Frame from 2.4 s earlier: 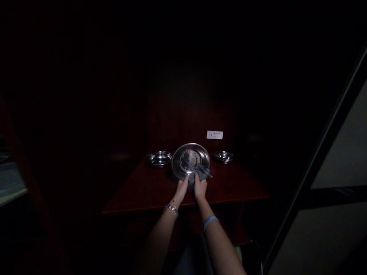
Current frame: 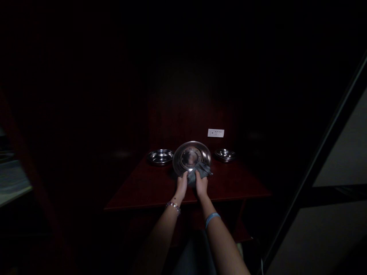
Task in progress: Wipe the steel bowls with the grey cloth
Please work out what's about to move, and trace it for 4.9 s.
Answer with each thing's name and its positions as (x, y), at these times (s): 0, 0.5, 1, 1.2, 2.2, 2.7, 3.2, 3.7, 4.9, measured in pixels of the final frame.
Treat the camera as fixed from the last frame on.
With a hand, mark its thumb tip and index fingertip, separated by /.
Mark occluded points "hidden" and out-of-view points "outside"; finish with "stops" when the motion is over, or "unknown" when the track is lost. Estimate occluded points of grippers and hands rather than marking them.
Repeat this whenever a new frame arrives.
left hand: (186, 171)/(188, 169) (184, 169)/(183, 164) (188, 170)/(187, 166) (184, 169)/(185, 166) (179, 168)/(180, 168) (192, 171)/(195, 168) (180, 168)/(182, 166) unknown

